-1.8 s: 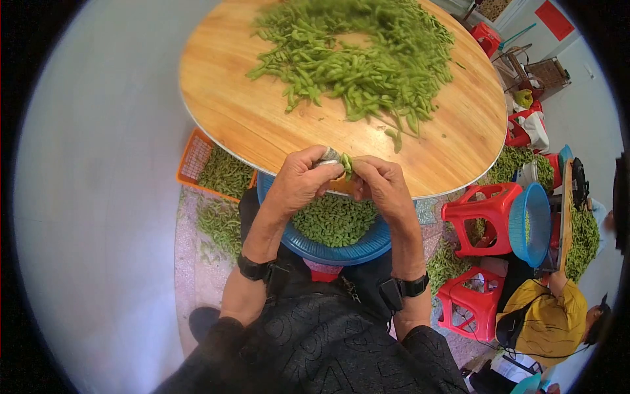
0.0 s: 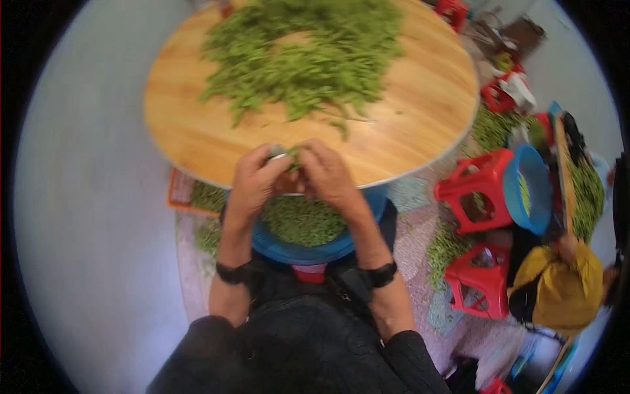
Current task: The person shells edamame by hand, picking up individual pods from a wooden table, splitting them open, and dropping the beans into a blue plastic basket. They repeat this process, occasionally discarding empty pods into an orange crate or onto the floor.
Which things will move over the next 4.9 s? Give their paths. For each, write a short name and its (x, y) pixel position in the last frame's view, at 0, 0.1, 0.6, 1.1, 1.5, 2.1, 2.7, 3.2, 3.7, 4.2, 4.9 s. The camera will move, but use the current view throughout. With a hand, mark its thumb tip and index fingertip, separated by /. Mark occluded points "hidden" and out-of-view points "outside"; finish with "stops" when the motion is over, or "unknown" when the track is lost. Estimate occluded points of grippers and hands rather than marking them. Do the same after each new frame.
green edamame pod: (293, 157) (285, 161) (205, 183) hidden hidden hidden hidden hidden hidden hidden hidden
green edamame pod: hidden hidden hidden hidden hidden hidden (310, 120) (270, 140) (258, 149) (258, 153) (261, 156)
left hand: (286, 158)/(286, 166) (280, 159)/(280, 167) (201, 186)/(205, 189) (174, 216)/(178, 217) (172, 198)/(176, 195) (242, 162)/(244, 163) (260, 160)/(265, 156) (260, 157)/(264, 156) (251, 158)/(257, 157) (251, 161)/(257, 158) (253, 163)/(256, 162)
right hand: (297, 158)/(293, 156) (293, 157)/(285, 159) (300, 212)/(291, 202) (318, 163)/(317, 157) (304, 107)/(305, 99) (364, 94)/(359, 91) (328, 108)/(323, 103) (279, 147)/(278, 134) (267, 162)/(264, 147) (270, 164)/(266, 150) (270, 166)/(267, 156)

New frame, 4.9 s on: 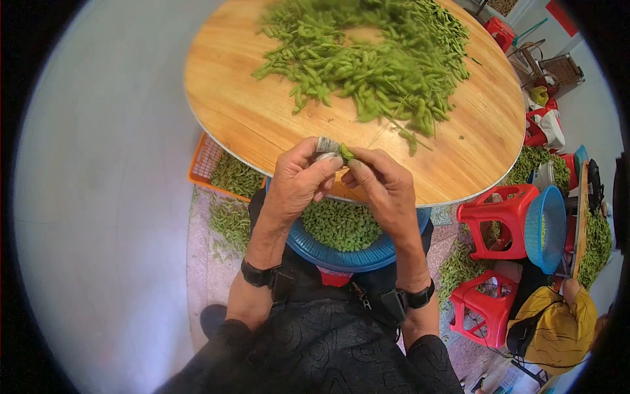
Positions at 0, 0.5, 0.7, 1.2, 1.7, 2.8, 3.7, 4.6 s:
green edamame pod: (345, 153) (349, 164) (351, 164) (353, 155) (356, 157) (355, 158) (348, 153) (351, 153)
left hand: (338, 159)/(338, 158) (337, 166)/(339, 166) (338, 163)/(341, 163) (347, 160)/(345, 163) (351, 164)/(349, 169) (347, 160)/(347, 166) (334, 155)/(335, 156) (350, 162)/(349, 168)
right hand: (354, 166)/(350, 154) (358, 164)/(351, 169) (359, 162)/(353, 167) (363, 160)/(362, 150) (363, 171)/(366, 157) (364, 159)/(356, 153) (372, 222)/(371, 207) (366, 171)/(366, 161)

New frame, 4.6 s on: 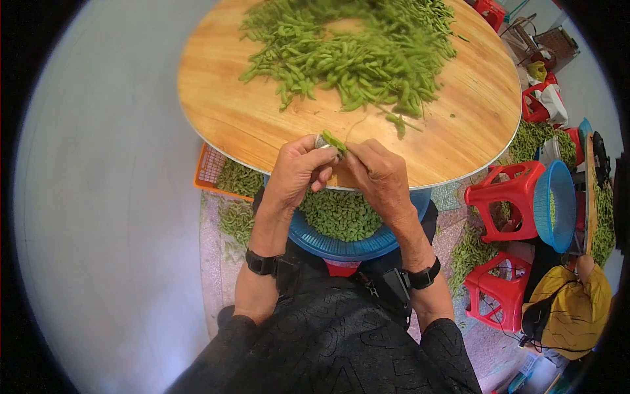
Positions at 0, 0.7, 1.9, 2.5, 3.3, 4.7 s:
green edamame pod: (334, 142) (341, 145) (335, 147) (255, 158) hidden hidden
left hand: (333, 150)/(333, 156) (340, 155)/(339, 160) (333, 157)/(333, 161) (254, 166)/(258, 157) (197, 196)/(196, 198) (316, 149)/(323, 149)
right hand: (351, 157)/(350, 147) (356, 152)/(348, 152) (362, 162)/(357, 156) (365, 217)/(367, 208) (413, 117)/(415, 121) (335, 159)/(336, 145)

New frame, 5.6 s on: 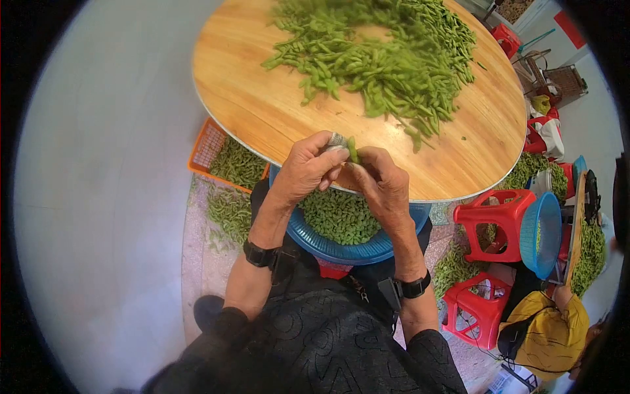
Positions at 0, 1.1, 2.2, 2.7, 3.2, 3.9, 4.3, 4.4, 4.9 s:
green edamame pod: (352, 150) (355, 145) (358, 141) (359, 144) (363, 145) (361, 151) (352, 155) (346, 155) (361, 170)
left hand: (345, 151)/(346, 155) (346, 156)/(349, 159) (353, 152)/(353, 157) (354, 155)/(353, 157) (355, 158)/(351, 162) (351, 161)/(352, 166) (343, 158)/(342, 165) (339, 158)/(337, 164) (351, 176)/(346, 180)
right hand: (355, 168)/(360, 153) (356, 165)/(357, 156) (362, 157)/(358, 153) (370, 150)/(359, 161) (371, 150)/(367, 149) (366, 155)/(355, 160) (373, 171)/(366, 172) (369, 195)/(366, 192) (380, 161)/(373, 162)

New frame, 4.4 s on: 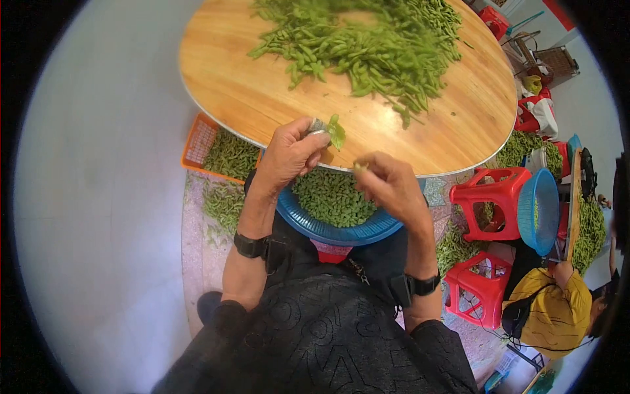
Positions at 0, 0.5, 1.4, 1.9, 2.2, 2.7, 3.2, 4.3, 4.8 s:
green edamame pod: (335, 132) (350, 146) (361, 170) (352, 153) (352, 151) (355, 161) (352, 164) hidden hidden
left hand: (327, 136)/(326, 142) (341, 152)/(337, 157) (346, 156)/(351, 163) (344, 154)/(339, 155) (344, 160)/(336, 156) (343, 164)/(337, 161) (339, 168)/(331, 166) (211, 156)/(212, 160) (241, 140)/(245, 137)
right hand: (360, 171)/(358, 169) (369, 136)/(363, 138) (372, 147)/(359, 149) (358, 159)/(359, 139) (357, 160)/(358, 141) (363, 160)/(357, 144) (358, 163)/(353, 148) (419, 147)/(417, 144) (410, 98)/(412, 91)

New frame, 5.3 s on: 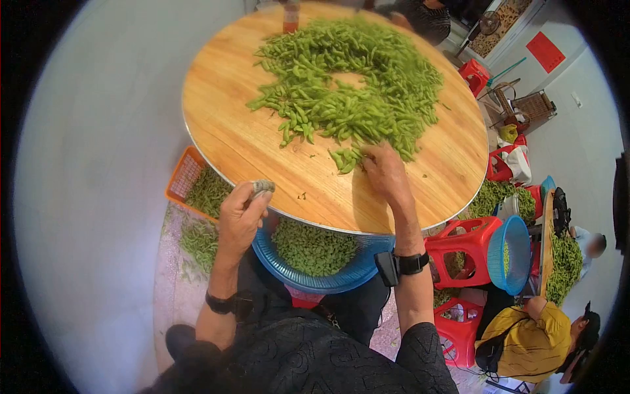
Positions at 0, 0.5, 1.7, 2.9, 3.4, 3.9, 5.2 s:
green edamame pod: hidden (352, 179) (338, 189) (339, 194) (340, 194) (335, 205) hidden
left hand: (267, 194)/(269, 194) (327, 190)/(330, 193) (334, 200)/(336, 199) (335, 204)/(335, 205) (335, 206)/(334, 207) (329, 216)/(332, 214) (258, 191)/(262, 188)
right hand: (365, 160)/(366, 152) (352, 180)/(356, 172) (343, 204)/(346, 191) (350, 200)/(341, 195) (346, 200)/(346, 195) (344, 209)/(340, 204) (339, 170)/(343, 163)

